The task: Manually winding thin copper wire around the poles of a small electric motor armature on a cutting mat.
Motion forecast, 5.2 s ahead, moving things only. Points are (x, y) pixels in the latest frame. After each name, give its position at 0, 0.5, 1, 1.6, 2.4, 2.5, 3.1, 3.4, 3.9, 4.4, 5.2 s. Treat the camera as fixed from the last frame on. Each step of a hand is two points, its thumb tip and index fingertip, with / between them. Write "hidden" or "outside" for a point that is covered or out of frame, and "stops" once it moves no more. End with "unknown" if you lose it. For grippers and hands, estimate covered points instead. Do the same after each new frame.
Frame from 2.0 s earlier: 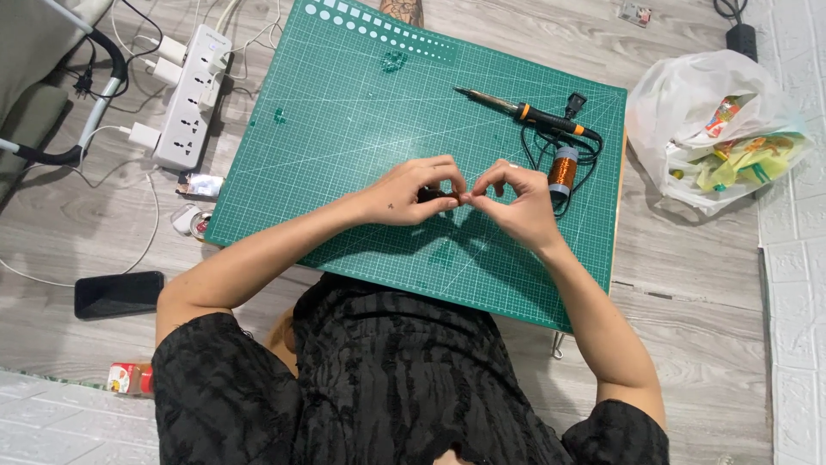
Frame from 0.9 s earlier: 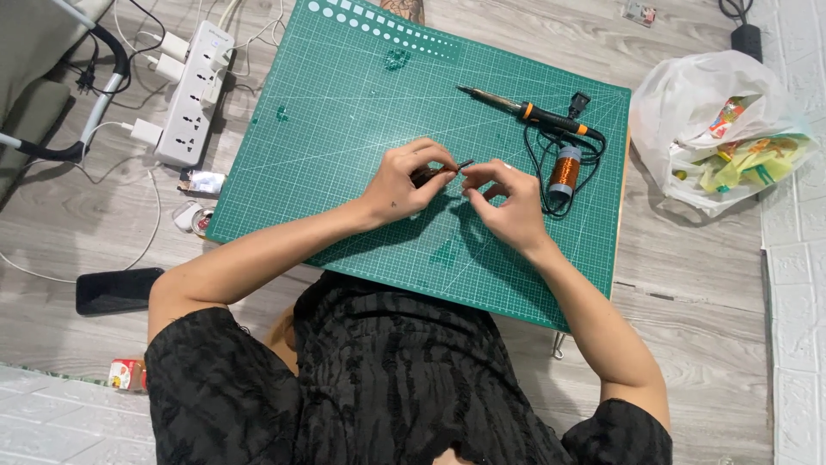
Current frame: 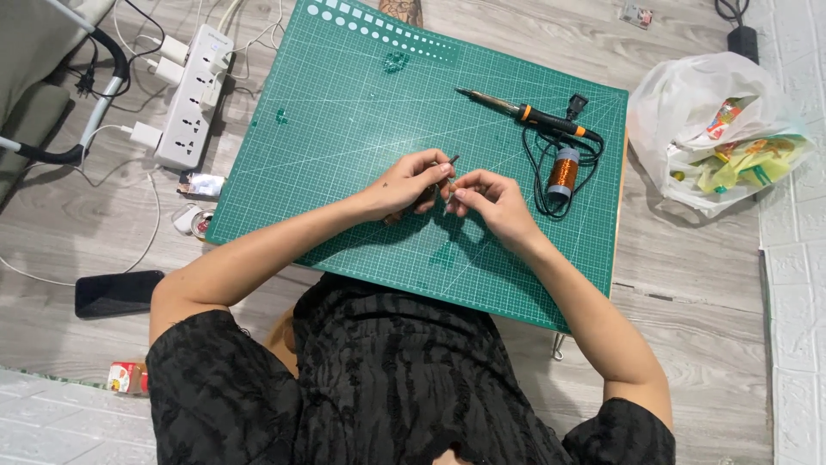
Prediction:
copper-wound motor armature: (423, 192) (419, 198) (414, 195) (411, 187) (407, 179) (409, 177) (426, 162) stops
left hand: (445, 165)/(451, 177) (450, 170)/(451, 179) (438, 155)/(444, 166) (429, 144)/(434, 153) (412, 132)/(419, 143) (409, 130)/(416, 140) (430, 138)/(423, 132) (432, 136)/(419, 129) (431, 130)/(411, 125) (434, 135)/(412, 126) (430, 144)/(410, 125)
right hand: (457, 191)/(448, 186) (455, 190)/(459, 179) (440, 212)/(442, 204) (433, 216)/(443, 221) (414, 235)/(409, 221) (416, 235)/(415, 221) (442, 199)/(453, 199) (450, 190)/(458, 190) (459, 181)/(453, 181) (469, 171)/(463, 153) (456, 199)/(451, 176)

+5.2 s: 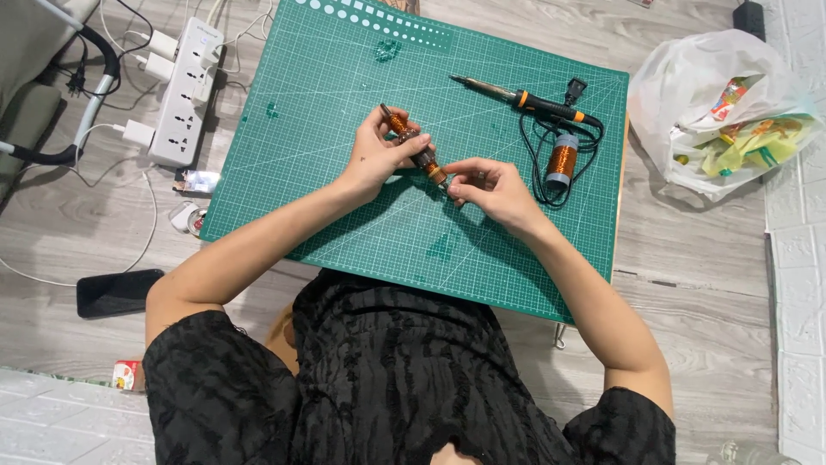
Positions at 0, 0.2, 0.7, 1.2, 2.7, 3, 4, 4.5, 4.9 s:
copper-wound motor armature: (417, 150) (413, 145) (410, 141) (410, 139) (416, 183) (424, 189) (417, 174) (415, 184) (410, 180)
left hand: (425, 135)/(404, 116) (423, 131)/(399, 113) (417, 123)/(391, 110) (420, 126)/(392, 110) (432, 150)/(436, 151) (439, 152)/(448, 159) (429, 132)/(444, 143) (432, 142)/(437, 164) (424, 134)/(427, 153)
right hand: (452, 191)/(447, 167) (450, 188)/(450, 167) (433, 193)/(440, 184) (446, 181)/(456, 178) (451, 176)/(448, 173) (472, 158)/(466, 157) (474, 166)/(467, 165) (470, 159)/(469, 149) (468, 159)/(471, 149)

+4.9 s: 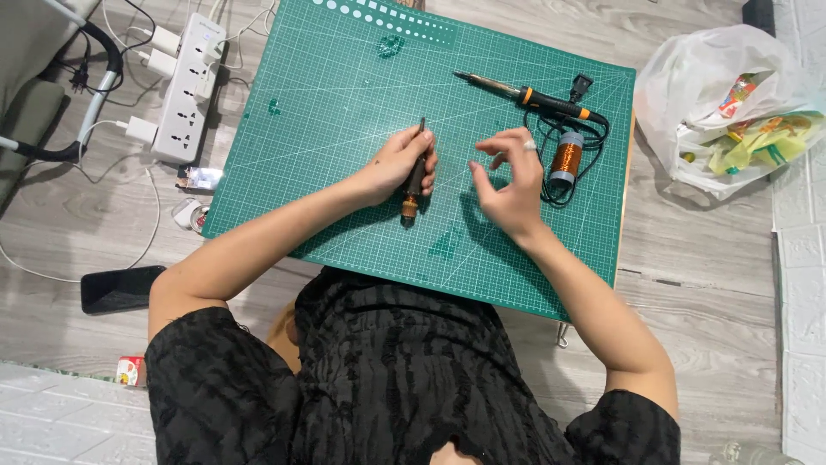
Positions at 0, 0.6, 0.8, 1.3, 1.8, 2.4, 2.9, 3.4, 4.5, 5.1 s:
copper-wound motor armature: (414, 177) (406, 160) stops
left hand: (428, 131)/(432, 150) (403, 114)/(410, 128) (398, 111)/(406, 125) (402, 112)/(409, 127) (406, 112)/(411, 129) (404, 112)/(411, 130) (411, 114)/(417, 134) (411, 115)/(417, 133) (405, 113)/(413, 131) (404, 112)/(410, 130)
right hand: (473, 156)/(476, 146) (435, 196)/(432, 204) (417, 216)/(417, 224) (478, 174)/(480, 178) (437, 183)/(437, 189) (465, 177)/(458, 185) (475, 162)/(477, 169) (434, 192)/(430, 193) (502, 171)/(505, 171) (443, 184)/(436, 186)

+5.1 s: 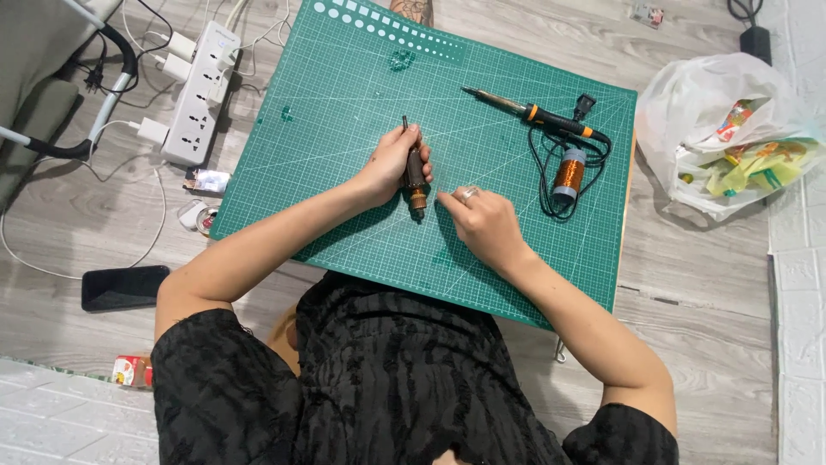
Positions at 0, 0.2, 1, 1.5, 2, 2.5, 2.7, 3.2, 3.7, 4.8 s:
right hand: (449, 193)/(442, 195) (429, 216)/(425, 220) (439, 199)/(433, 203) (440, 213)/(425, 220) (489, 184)/(486, 175) (462, 188)/(443, 180) (451, 201)/(436, 205) (520, 153)/(506, 155) (454, 193)/(439, 192) (485, 188)/(463, 143)

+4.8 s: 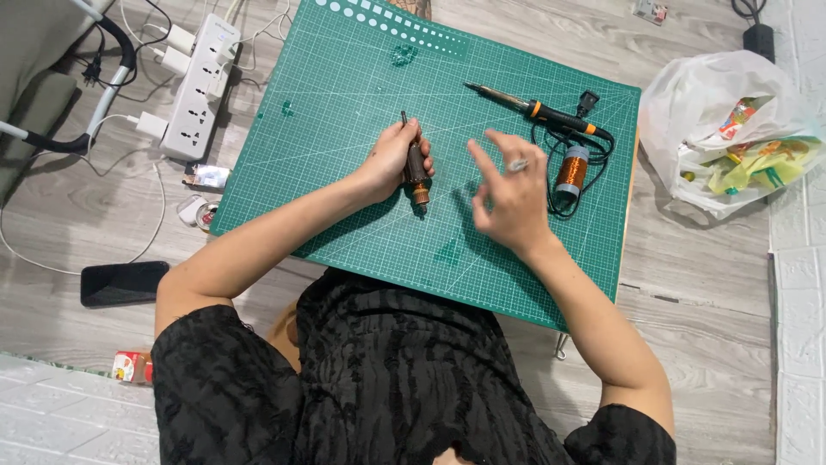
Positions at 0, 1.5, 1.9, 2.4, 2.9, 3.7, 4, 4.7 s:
right hand: (487, 185)/(466, 139) (441, 209)/(428, 212) (514, 166)/(497, 159) (459, 181)/(445, 184) (474, 181)/(462, 188) (438, 204)/(435, 195) (440, 195)/(440, 199) (499, 165)/(509, 170)

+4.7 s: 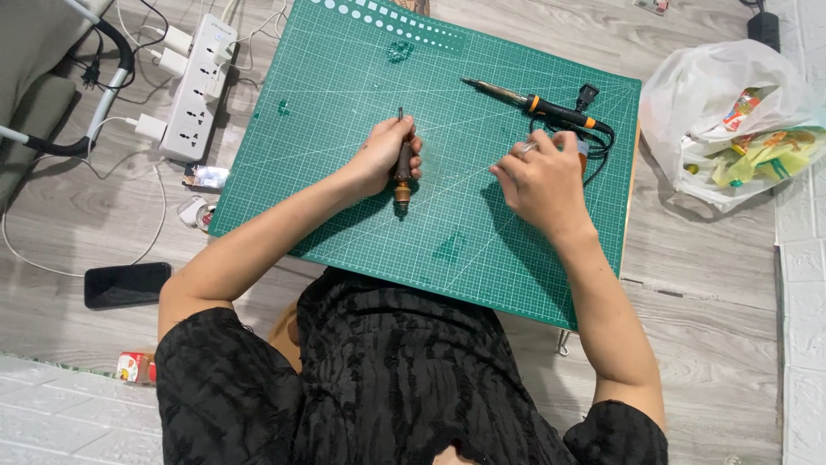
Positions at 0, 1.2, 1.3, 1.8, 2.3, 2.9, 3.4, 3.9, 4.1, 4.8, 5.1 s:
copper-wound motor armature: (403, 163) (242, 124) (237, 122) (270, 131) (413, 174) (425, 170) (432, 192) (426, 184) (428, 181) (317, 158) (307, 171)
left hand: (407, 114)/(411, 131) (254, 67)/(257, 88) (249, 67)/(252, 84) (289, 74)/(289, 89) (448, 145)/(438, 167) (457, 164)/(450, 149) (450, 195)/(462, 178) (450, 190)/(449, 175) (451, 188)/(444, 173) (422, 195)/(432, 163) (404, 178)/(409, 150)
right hand: (494, 162)/(504, 167) (554, 133)/(549, 110) (557, 130)/(552, 109) (564, 137)/(563, 136) (458, 173)/(459, 165) (467, 178)/(458, 174) (476, 173)/(465, 165) (470, 171)/(466, 168) (466, 179)/(466, 174) (358, 153)/(359, 140) (347, 164)/(348, 153)

